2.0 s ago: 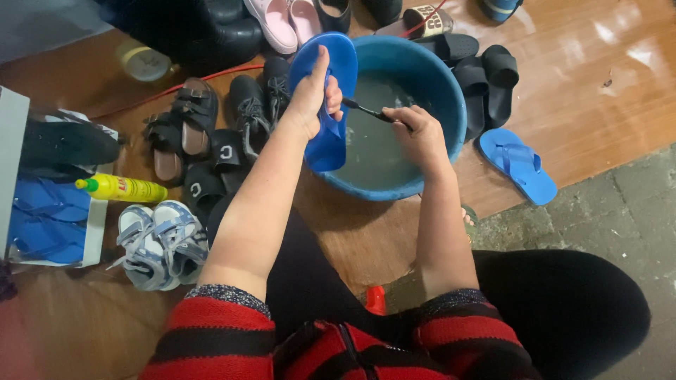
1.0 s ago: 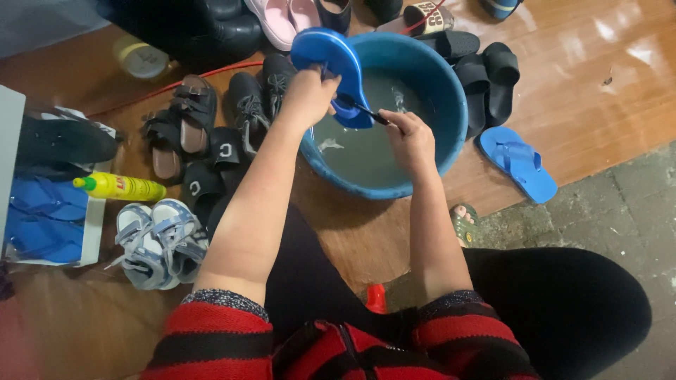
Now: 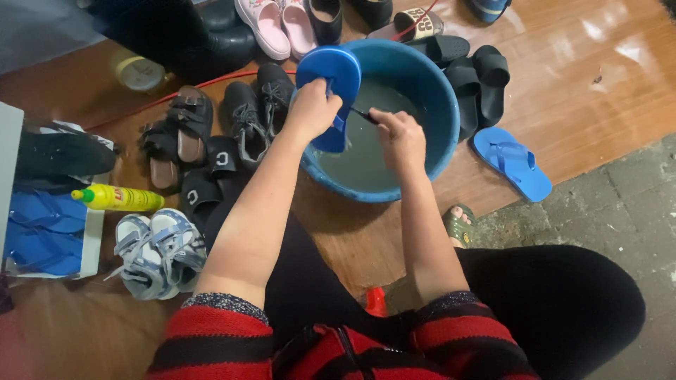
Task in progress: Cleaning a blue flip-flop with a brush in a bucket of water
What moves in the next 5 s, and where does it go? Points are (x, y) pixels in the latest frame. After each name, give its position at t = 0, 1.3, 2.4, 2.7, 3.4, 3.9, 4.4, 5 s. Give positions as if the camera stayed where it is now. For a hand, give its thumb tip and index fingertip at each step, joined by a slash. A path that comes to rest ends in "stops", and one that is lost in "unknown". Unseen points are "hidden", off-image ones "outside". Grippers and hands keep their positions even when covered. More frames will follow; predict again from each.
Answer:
blue flip-flop: (334, 93) (345, 98) (339, 97) (348, 111) (342, 102) (349, 100) (339, 87) (334, 81)
black toothbrush: (369, 117) (386, 100) (388, 107) (384, 112) (392, 104) (377, 102) (369, 125) (365, 120)
left hand: (331, 95)/(331, 99) (364, 109)/(342, 110) (358, 115)/(338, 113) (366, 140)/(353, 125) (352, 83)/(339, 104) (352, 77)/(345, 100) (340, 73)/(336, 91) (327, 64)/(332, 85)
right hand: (381, 125)/(373, 113) (402, 117)/(395, 101) (404, 121)/(397, 108) (404, 122)/(396, 112) (409, 122)/(403, 106) (387, 121)/(384, 105) (368, 123)/(369, 109) (364, 131)/(364, 124)

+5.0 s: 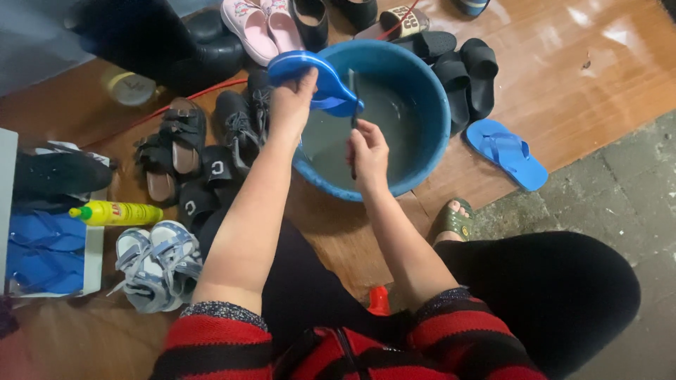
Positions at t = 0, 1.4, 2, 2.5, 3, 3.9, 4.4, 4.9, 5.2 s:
blue flip-flop: (320, 84) (320, 94) (315, 89) (305, 86) (313, 88) (310, 92) (326, 98) (341, 108) (335, 94)
black toothbrush: (354, 121) (346, 104) (364, 139) (367, 150) (365, 146) (383, 115) (383, 109) (347, 99) (371, 111)
left hand: (311, 68)/(318, 89) (331, 87)/(321, 102) (301, 68)/(311, 97) (280, 62)/(301, 82) (305, 69)/(313, 91) (325, 108)/(309, 112) (353, 120)/(325, 117) (364, 140)/(342, 124) (360, 110)/(330, 107)
right hand: (353, 132)/(353, 125) (348, 129)/(348, 117) (365, 149)/(362, 142) (365, 157)/(365, 150) (366, 162)/(368, 145) (403, 139)/(395, 117) (405, 129)/(393, 109) (382, 108)/(354, 93) (411, 127)/(386, 111)

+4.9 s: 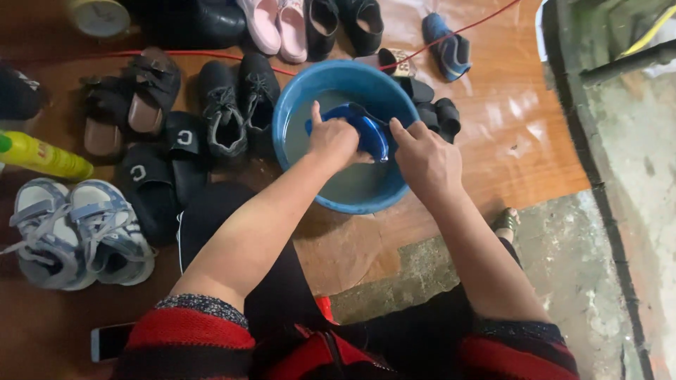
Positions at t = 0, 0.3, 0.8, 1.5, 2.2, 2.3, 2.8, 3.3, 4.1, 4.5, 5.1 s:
blue flip-flop: (357, 127) (357, 113) (360, 126) (364, 140) (361, 134) (365, 139) (365, 128) (362, 124) (366, 132) (369, 129) (366, 122)
black toothbrush: (382, 125) (400, 142) (402, 145) (393, 140) (402, 155) (402, 152) (412, 146) (395, 157) (378, 163) (390, 175) (386, 174)
left hand: (370, 162)/(351, 141) (378, 136)/(346, 122) (365, 159)/(354, 141) (369, 156)/(367, 157) (360, 161)/(352, 154) (374, 172)/(355, 154) (389, 136)/(358, 136) (376, 121)/(357, 131) (382, 132)/(363, 141) (375, 121)/(358, 137) (371, 112)/(355, 127)
right hand: (411, 143)/(392, 121) (430, 167)/(414, 147) (425, 170)/(416, 152) (416, 156)/(405, 141) (425, 182)/(417, 162) (424, 177)/(413, 158) (425, 173)/(423, 154) (395, 182)/(395, 162) (374, 181)/(376, 161) (384, 186)/(385, 172) (384, 181)/(384, 168)

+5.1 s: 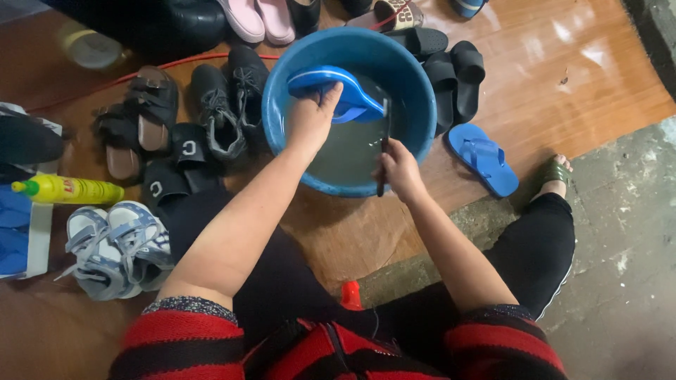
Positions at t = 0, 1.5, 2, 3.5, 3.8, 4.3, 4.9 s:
blue flip-flop: (340, 94) (333, 101) (331, 97) (347, 112) (343, 107) (350, 118) (345, 108)
black toothbrush: (384, 145) (366, 125) (381, 124) (389, 122) (390, 123) (389, 126) (394, 125)
left hand: (339, 83)/(333, 103) (352, 116)/(332, 112) (350, 112)/(330, 116) (359, 129)/(348, 128) (357, 133)/(338, 126) (356, 139)/(344, 136) (362, 133)/(341, 126)
right hand: (383, 154)/(382, 139) (375, 158)/(371, 131) (395, 152)/(388, 126) (420, 144)/(403, 124) (422, 143)/(405, 124) (425, 144)/(402, 124) (430, 143)/(410, 126)

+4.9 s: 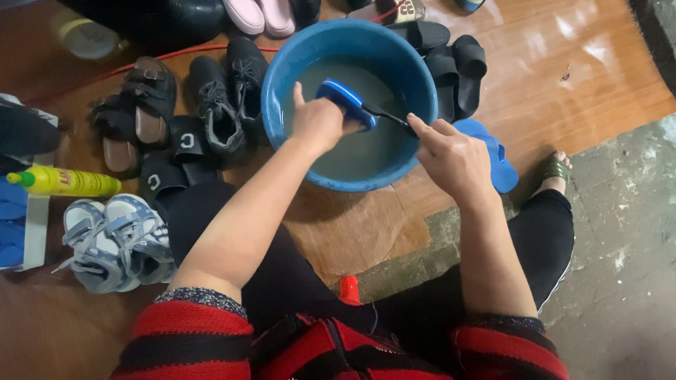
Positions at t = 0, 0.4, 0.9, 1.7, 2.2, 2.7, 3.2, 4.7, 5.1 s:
blue flip-flop: (344, 102) (342, 100) (349, 114) (335, 96) (345, 100) (346, 93) (342, 87) (373, 128) (393, 127)
black toothbrush: (394, 119) (403, 113) (390, 119) (397, 113) (375, 109) (369, 109) (374, 117) (364, 125) (371, 122)
left hand: (362, 128)/(340, 121) (359, 111)/(335, 111) (368, 141)/(341, 130) (351, 88)/(328, 106) (357, 91)/(349, 114) (344, 84)/(340, 102) (334, 72)/(337, 93) (381, 137)/(370, 148) (362, 147)/(358, 127)
right hand: (430, 138)/(410, 120) (432, 136)/(419, 117) (425, 136)/(405, 117) (423, 137)/(410, 117) (381, 144)/(383, 115) (367, 147)/(373, 120) (374, 145)/(381, 118) (378, 140)/(375, 140) (384, 134)/(387, 131)

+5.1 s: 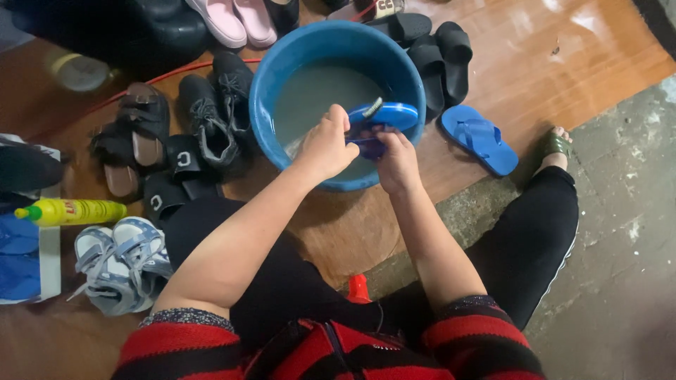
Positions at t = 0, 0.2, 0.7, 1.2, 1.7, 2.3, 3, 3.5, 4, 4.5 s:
blue flip-flop: (380, 122) (379, 125) (380, 121) (385, 121) (397, 115) (406, 104) (412, 101) (409, 105) (388, 115) (397, 115)
black toothbrush: (357, 120) (360, 124) (380, 127) (360, 115) (361, 110) (342, 104) (322, 102) (327, 105) (383, 121) (351, 112)
left hand: (351, 146)/(345, 126) (345, 145)/(347, 130) (366, 133)/(367, 130) (354, 125)/(351, 120) (352, 118)/(352, 115) (337, 115)/(333, 113) (316, 112)/(313, 114) (321, 115)/(317, 119) (375, 134)/(371, 126) (344, 123)/(339, 122)
right hand: (372, 131)/(375, 127) (376, 130)/(375, 127) (380, 122)/(377, 129) (392, 114)/(384, 128) (416, 111)/(405, 128) (449, 108)/(433, 129) (465, 112)/(448, 134) (457, 112)/(440, 134) (418, 116)/(406, 136) (426, 118)/(415, 141)

